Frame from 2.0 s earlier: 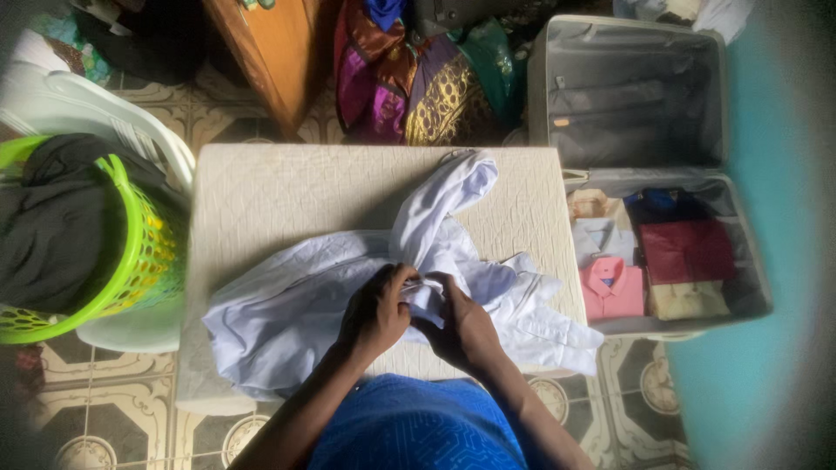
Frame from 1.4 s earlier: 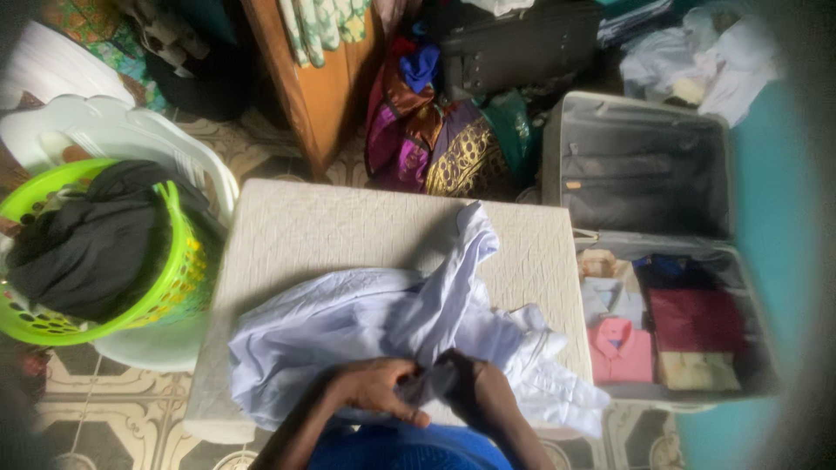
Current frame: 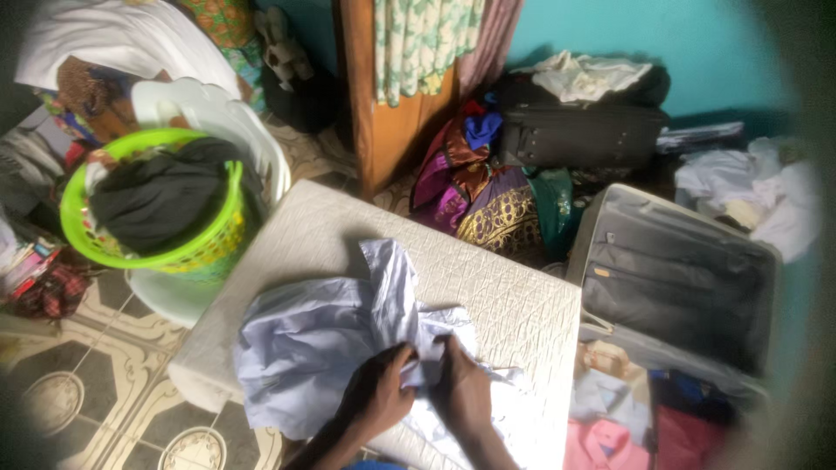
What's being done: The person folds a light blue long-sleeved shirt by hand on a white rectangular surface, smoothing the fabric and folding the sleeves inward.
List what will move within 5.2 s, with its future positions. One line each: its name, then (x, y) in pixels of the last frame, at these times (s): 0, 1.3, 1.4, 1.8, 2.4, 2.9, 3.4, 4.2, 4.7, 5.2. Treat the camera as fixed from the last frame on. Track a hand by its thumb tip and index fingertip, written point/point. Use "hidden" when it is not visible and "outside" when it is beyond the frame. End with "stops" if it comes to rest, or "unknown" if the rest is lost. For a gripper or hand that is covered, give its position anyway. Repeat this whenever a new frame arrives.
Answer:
light blue long-sleeved shirt: (366, 333) (393, 330) (397, 325) (390, 318) (388, 325) stops
left hand: (409, 386)/(412, 350) (412, 264)/(408, 246) (415, 270)/(418, 249) (396, 259)/(395, 249) (392, 250)/(387, 242) (390, 251)/(393, 240) (397, 264)/(401, 249) (384, 257)/(389, 257) (396, 271)/(404, 258) (400, 273)/(403, 261)
right hand: (414, 384)/(436, 341) (424, 290)/(433, 279) (444, 295)/(451, 280) (412, 287)/(428, 273) (405, 283)/(422, 275) (420, 277)/(431, 262) (443, 280)/(455, 267) (415, 275)/(431, 269) (434, 281)/(446, 275) (443, 282)/(445, 281)

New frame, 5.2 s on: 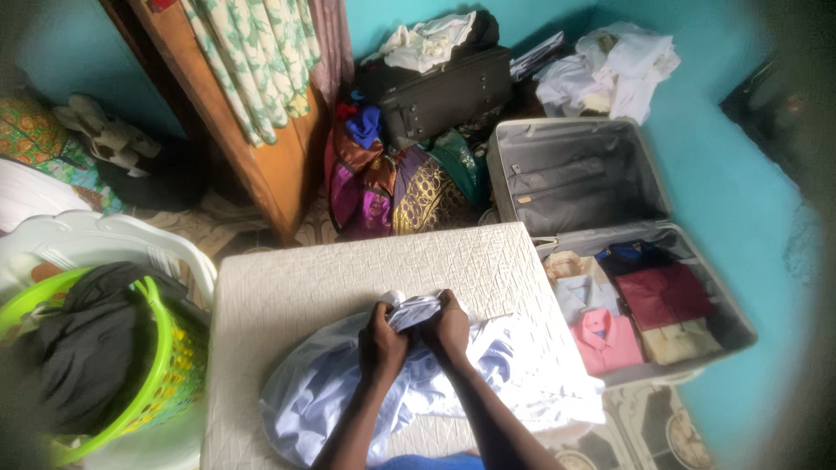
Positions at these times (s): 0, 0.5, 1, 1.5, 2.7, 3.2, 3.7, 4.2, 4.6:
left hand: (394, 321)/(390, 307) (391, 315)/(379, 310) (383, 308)/(368, 305) (400, 323)/(400, 317) (388, 317)/(389, 306) (403, 334)/(400, 305) (389, 324)/(385, 305) (403, 317)/(412, 320) (374, 297)/(392, 282)
right hand: (435, 305)/(435, 303) (427, 313)/(425, 303) (415, 318)/(414, 304) (425, 312)/(430, 306) (408, 316)/(410, 310) (442, 308)/(439, 304) (412, 322)/(413, 309) (428, 309)/(436, 297) (419, 344)/(404, 327)

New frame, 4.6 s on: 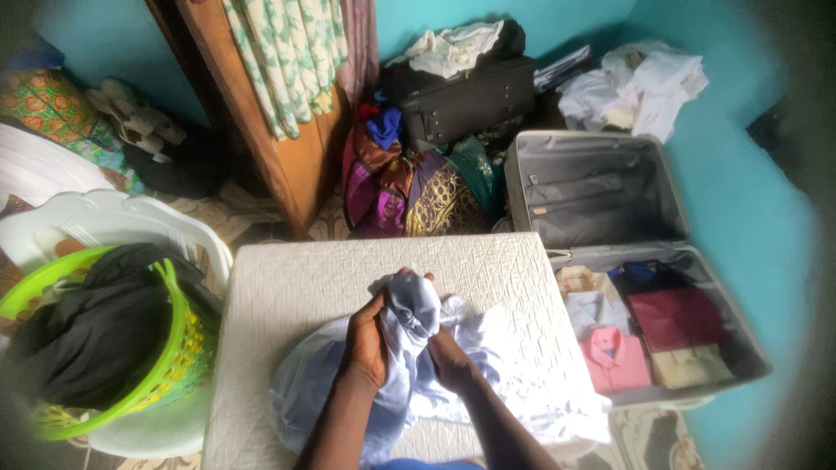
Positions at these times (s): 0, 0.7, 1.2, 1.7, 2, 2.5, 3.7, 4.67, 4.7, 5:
light blue long-sleeved shirt: (411, 366) (422, 354) (422, 350) (411, 347) (401, 340) (388, 346) (377, 356) (373, 350) (374, 350) (378, 339)
left hand: (383, 291)/(402, 278) (388, 295)/(387, 290) (328, 294)/(309, 287) (229, 298)/(236, 305) (210, 270)/(215, 265) (211, 405)/(164, 406) (254, 394)/(224, 403) (224, 345)/(206, 331) (235, 344)/(220, 330) (371, 361)/(367, 361)
right hand: (424, 341)/(410, 323) (458, 287)/(452, 284) (534, 268)/(524, 265) (634, 292)/(631, 291) (657, 281)/(664, 279) (580, 336)/(585, 339) (565, 379)/(554, 385) (519, 376)/(523, 359) (515, 375)/(518, 359) (489, 350)/(482, 352)

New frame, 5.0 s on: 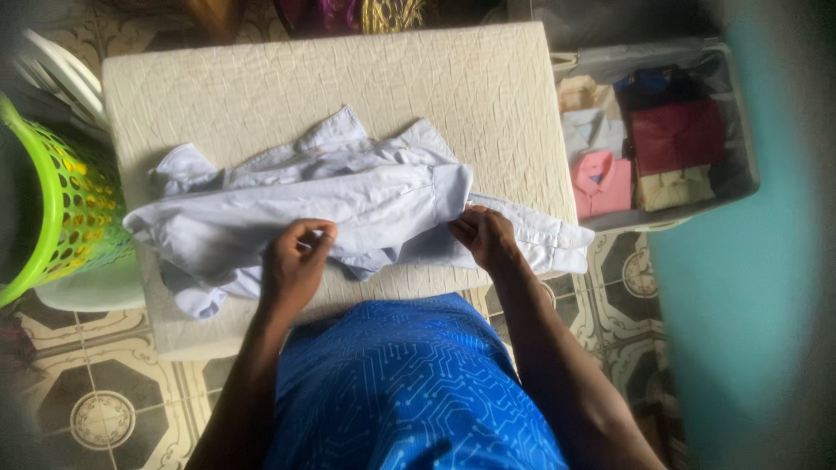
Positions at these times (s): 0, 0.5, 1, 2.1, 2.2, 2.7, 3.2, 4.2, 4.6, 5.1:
light blue long-sleeved shirt: (340, 206) (330, 197) (344, 215) (343, 215) (343, 213) (344, 203) (344, 218) stops
left hand: (331, 233)/(328, 232) (368, 220)/(359, 198) (335, 211)/(343, 225) (301, 198)/(310, 190) (318, 210)/(324, 204) (342, 215)/(351, 223) (329, 207)/(323, 198) (222, 150)/(268, 142) (262, 149)/(263, 147) (358, 256)/(332, 256)
right hand: (468, 209)/(459, 211) (425, 220)/(419, 204) (397, 223)/(397, 188) (394, 241)/(393, 233) (400, 231)/(389, 222) (389, 210)/(396, 198) (385, 245)/(383, 200) (403, 278)/(405, 243) (407, 256)/(430, 251) (404, 271)/(410, 257)

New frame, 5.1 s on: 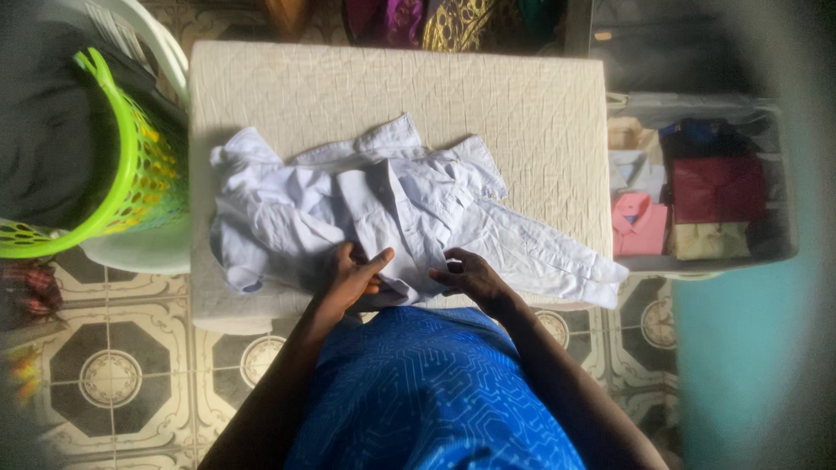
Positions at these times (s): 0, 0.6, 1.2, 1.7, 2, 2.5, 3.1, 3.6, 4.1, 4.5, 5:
left hand: (388, 254)/(361, 252) (354, 236)/(347, 244) (390, 251)/(389, 248) (388, 239)/(384, 240) (372, 229)/(325, 213) (390, 233)/(387, 220) (397, 231)/(391, 233) (396, 238)/(386, 239) (391, 236)/(382, 233) (400, 232)/(391, 231) (398, 236)/(388, 233)
right hand: (433, 275)/(437, 263) (435, 259)/(435, 250) (404, 252)/(415, 233) (397, 247)/(406, 237) (403, 240)/(407, 237) (402, 234)/(399, 222) (407, 241)/(408, 224) (409, 238)/(414, 238) (407, 239)/(406, 232) (409, 240)/(412, 230) (424, 228)/(421, 225)

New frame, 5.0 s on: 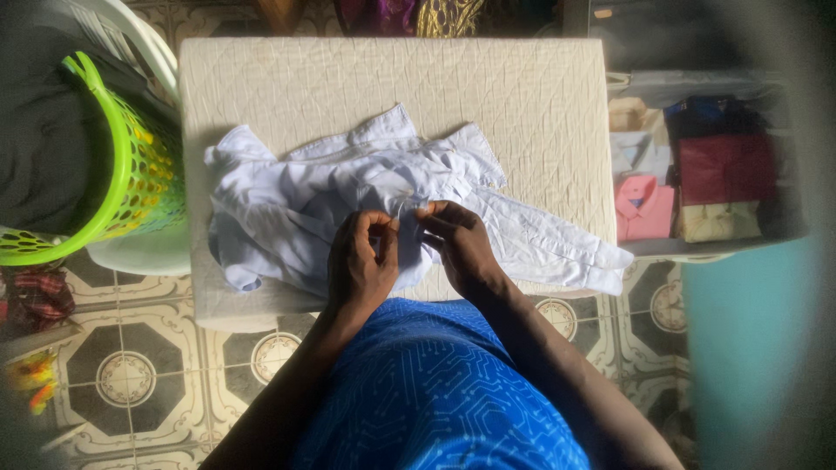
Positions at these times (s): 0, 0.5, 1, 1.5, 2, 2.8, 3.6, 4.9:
light blue long-sleeved shirt: (379, 198) (375, 196) (377, 190) (383, 201) (381, 191) (434, 231) (410, 224) (364, 200)
left hand: (396, 226)/(385, 223) (407, 220)/(397, 216) (424, 214)/(412, 206) (430, 214)/(416, 210) (433, 207)/(424, 188) (446, 138)/(435, 129) (414, 169)/(419, 159) (448, 166)/(445, 157)
right hand: (421, 216)/(418, 214) (438, 212)/(428, 214) (449, 209)/(441, 211) (469, 205)/(454, 202) (473, 192)/(461, 193) (461, 150)/(462, 137) (432, 169)/(435, 166) (467, 180)/(458, 172)

